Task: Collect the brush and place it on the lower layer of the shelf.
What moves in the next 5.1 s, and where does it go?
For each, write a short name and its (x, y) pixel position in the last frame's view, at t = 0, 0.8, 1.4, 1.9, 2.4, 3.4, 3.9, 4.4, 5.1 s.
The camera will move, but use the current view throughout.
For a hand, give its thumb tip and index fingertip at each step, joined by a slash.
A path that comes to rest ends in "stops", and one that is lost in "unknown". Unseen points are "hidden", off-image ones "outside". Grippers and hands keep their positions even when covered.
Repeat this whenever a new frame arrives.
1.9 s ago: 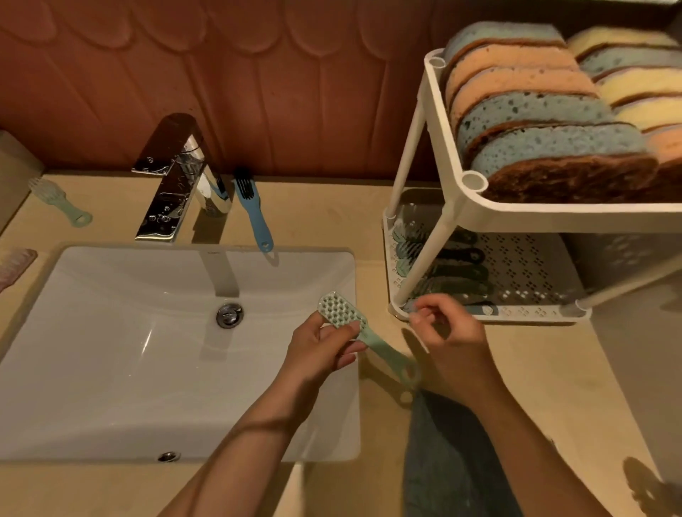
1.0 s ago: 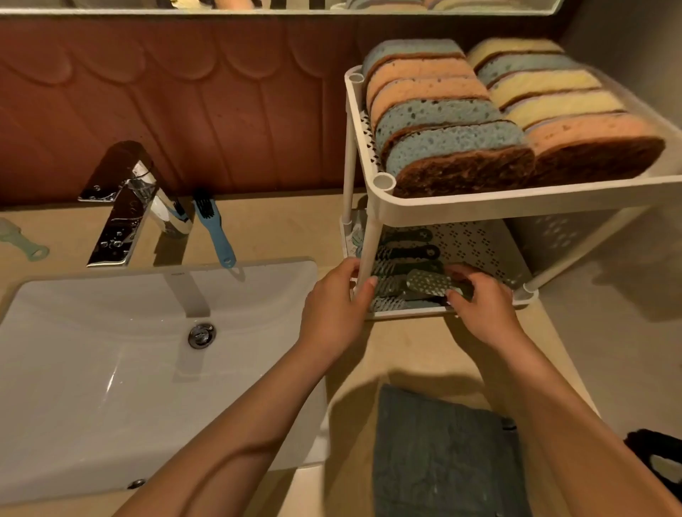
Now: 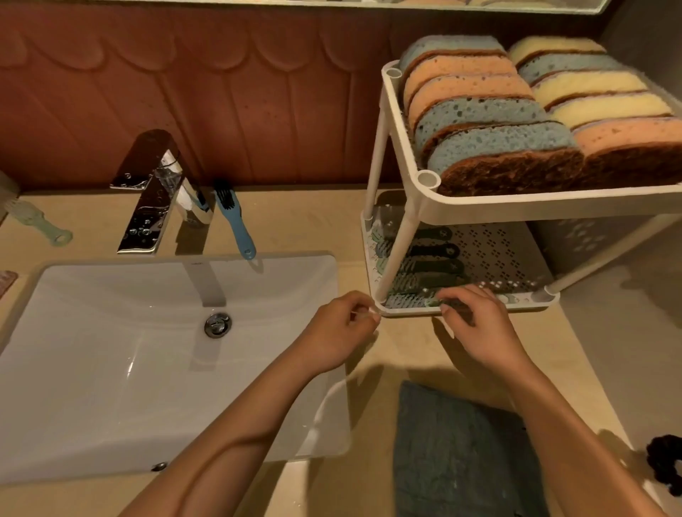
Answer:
mint green scrub brush: (39, 222) (39, 222) (39, 222) (39, 225) (33, 230) (66, 303) (63, 355) (145, 360) (337, 356)
pink scrub brush: (5, 282) (5, 282) outside (11, 317) (12, 316) outside (48, 344) (130, 337) (281, 322)
left hand: (380, 309)/(378, 299) (36, 377)/(50, 360) outside outside outside outside (8, 341)/(50, 352) (116, 352)/(127, 361) (292, 352)/(286, 357)
right hand: (442, 306)/(433, 296) (125, 390)/(118, 391) (56, 296)/(61, 272) (54, 256)/(60, 240) (35, 241)/(38, 244) (98, 308)/(100, 302) (105, 334)/(105, 334) (174, 345)/(187, 347) (310, 363)/(312, 342)

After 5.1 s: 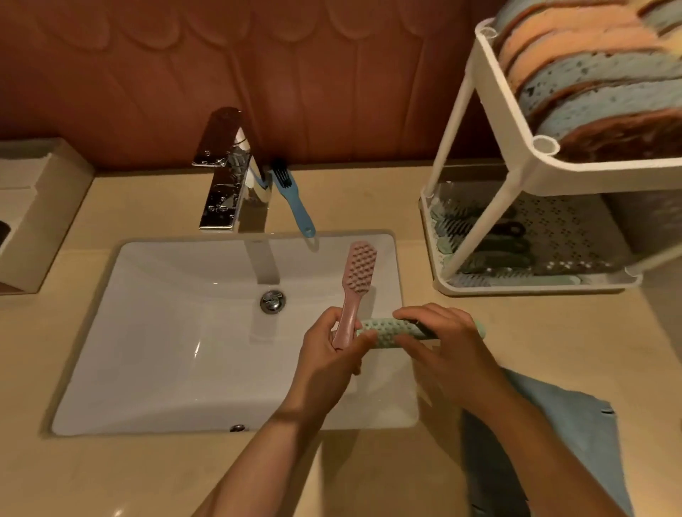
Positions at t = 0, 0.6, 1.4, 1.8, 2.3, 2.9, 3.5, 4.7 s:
mint green scrub brush: (413, 332) (539, 249) hidden hidden hidden hidden hidden hidden
pink scrub brush: (353, 297) (393, 296) (419, 317) (463, 315) (562, 261) (520, 242) (518, 240) hidden
left hand: (374, 325)/(366, 330) (387, 314)/(406, 320) (416, 326)/(426, 343) (455, 328)/(448, 346) (494, 251)/(473, 214) (491, 231)/(474, 224) (490, 233)/(475, 226) (40, 386)/(56, 379)
right hand: (391, 336)/(387, 317) (536, 252)/(535, 240) (501, 282)/(492, 272) (475, 300)/(492, 282) (560, 251)/(569, 227) (521, 238)/(516, 231) (521, 244)/(515, 236) (188, 379)/(188, 376)

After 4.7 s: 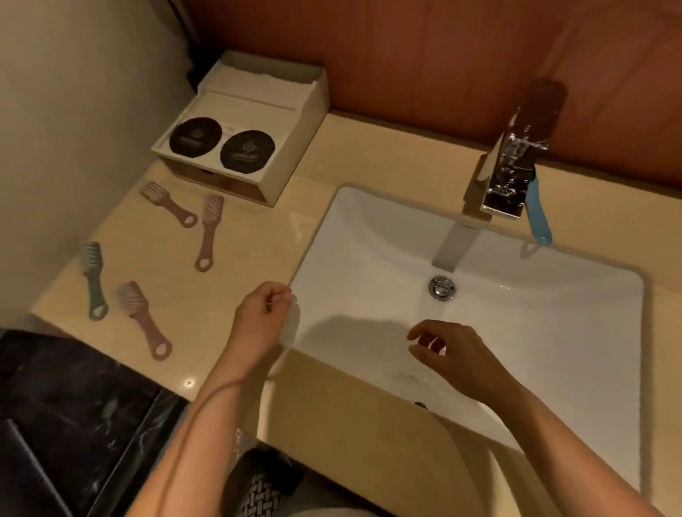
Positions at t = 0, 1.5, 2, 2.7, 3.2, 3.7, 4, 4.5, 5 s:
pink scrub brush: (209, 232) (280, 271) (284, 285) (300, 295) (395, 309) (595, 385) outside outside outside
pink scrub brush: (145, 321) (145, 321) (149, 325) (183, 315) (287, 287) (411, 327) (478, 352) (650, 393) outside
left hand: (284, 295)/(296, 294) (292, 312)/(275, 311) (159, 287)/(109, 290) (182, 283)/(160, 300) (285, 253)/(277, 256) (431, 301)/(430, 299) (501, 324)/(497, 323) (669, 355)/(670, 366) outside
right hand: (409, 345)/(406, 341) (293, 244)/(306, 237) (292, 261)/(301, 245) (313, 273)/(318, 256) (408, 285)/(412, 266) (591, 355)/(600, 325) outside outside outside

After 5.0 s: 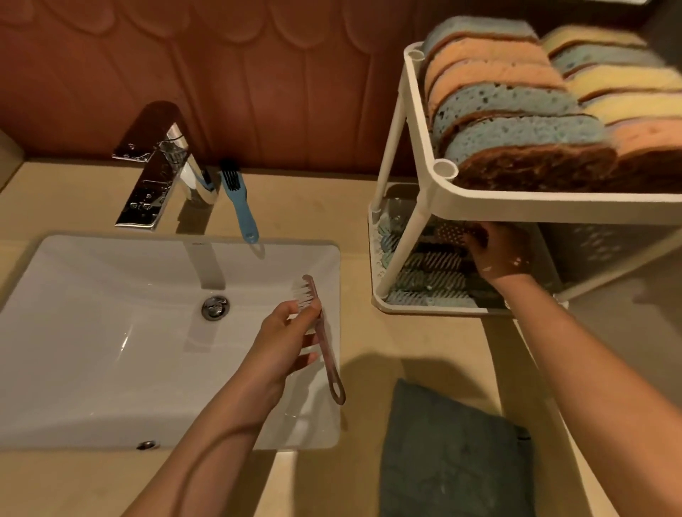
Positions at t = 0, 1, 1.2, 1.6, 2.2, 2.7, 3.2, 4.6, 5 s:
pink scrub brush: (323, 339) (343, 351) (361, 354) (357, 329) (483, 269) (469, 244) (455, 245) hidden hidden
left hand: (317, 298)/(319, 309) (345, 308)/(336, 293) (356, 319)/(342, 308) (366, 303)/(360, 304) (414, 257)/(407, 251) (411, 258)/(404, 256) (416, 256)/(399, 261) outside/(13, 380) outside
right hand: (464, 236)/(470, 226) (422, 291)/(416, 279) (390, 319)/(383, 303) (363, 336)/(364, 315) (474, 277)/(476, 258) (464, 218)/(469, 223) (448, 222)/(450, 229) (123, 378)/(105, 380) outside

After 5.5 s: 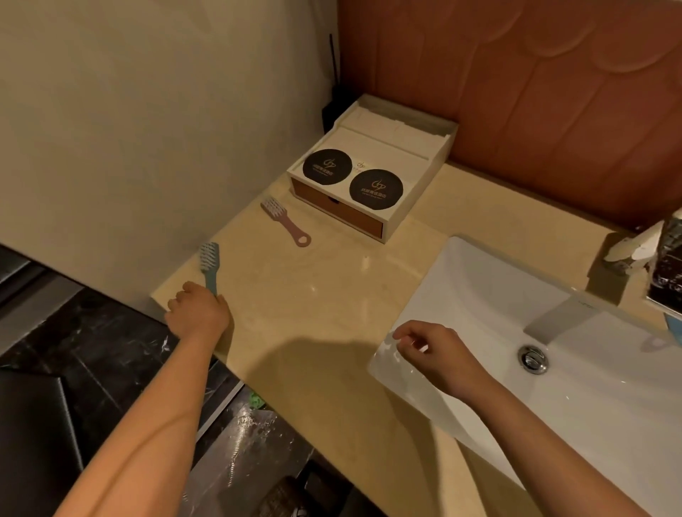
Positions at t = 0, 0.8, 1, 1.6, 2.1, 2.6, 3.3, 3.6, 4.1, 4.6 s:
teal scrub brush: (211, 277) (342, 302) (372, 303) (439, 300) (450, 299) (461, 310) (563, 393) outside outside outside
pink scrub brush: (286, 222) (286, 222) (286, 222) (286, 223) (289, 216) (301, 242) (504, 346) (612, 419) outside outside
left hand: (217, 295)/(189, 294) (338, 334)/(335, 338) (363, 335)/(357, 339) (292, 221)/(265, 229) (298, 230)/(284, 228) (310, 237)/(315, 252) (527, 364)/(519, 373) (634, 448)/(640, 452) outside outside
right hand: (399, 340)/(389, 341) (352, 280)/(380, 265) (386, 270)/(389, 262) (454, 271)/(451, 260) (463, 273)/(460, 261) (474, 285)/(470, 272) (580, 363)/(579, 343) outside outside outside

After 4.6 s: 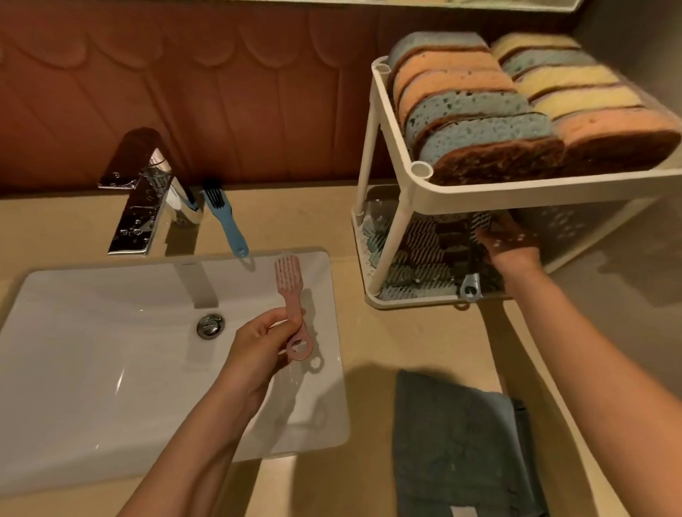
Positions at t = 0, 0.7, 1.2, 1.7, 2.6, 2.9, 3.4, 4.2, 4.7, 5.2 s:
teal scrub brush: (475, 257) (454, 257) (455, 257) (455, 257) hidden hidden hidden hidden hidden hidden
pink scrub brush: (293, 306) (302, 308) (340, 330) (396, 329) (471, 258) (467, 260) hidden hidden hidden hidden
blue brush with black bristles: (225, 219) (225, 219) (225, 219) (225, 219) (225, 219) (225, 219) (225, 219) (213, 218) (210, 227) (158, 302)
left hand: (303, 318)/(311, 315) (306, 321)/(318, 316) (336, 349)/(346, 349) (394, 341)/(398, 342) (397, 243)/(391, 231) (396, 243)/(389, 234) (338, 289)/(348, 291) (140, 343)/(162, 346) (148, 329)/(160, 332) (182, 319)/(196, 327)
right hand: (471, 228)/(484, 215) (450, 239)/(453, 240) (405, 289)/(399, 285) (403, 312)/(420, 284) (468, 233)/(468, 231) (472, 234)/(475, 236) (394, 297)/(389, 297) (231, 250)/(231, 268) (230, 254)/(221, 261) (185, 350)/(170, 358)

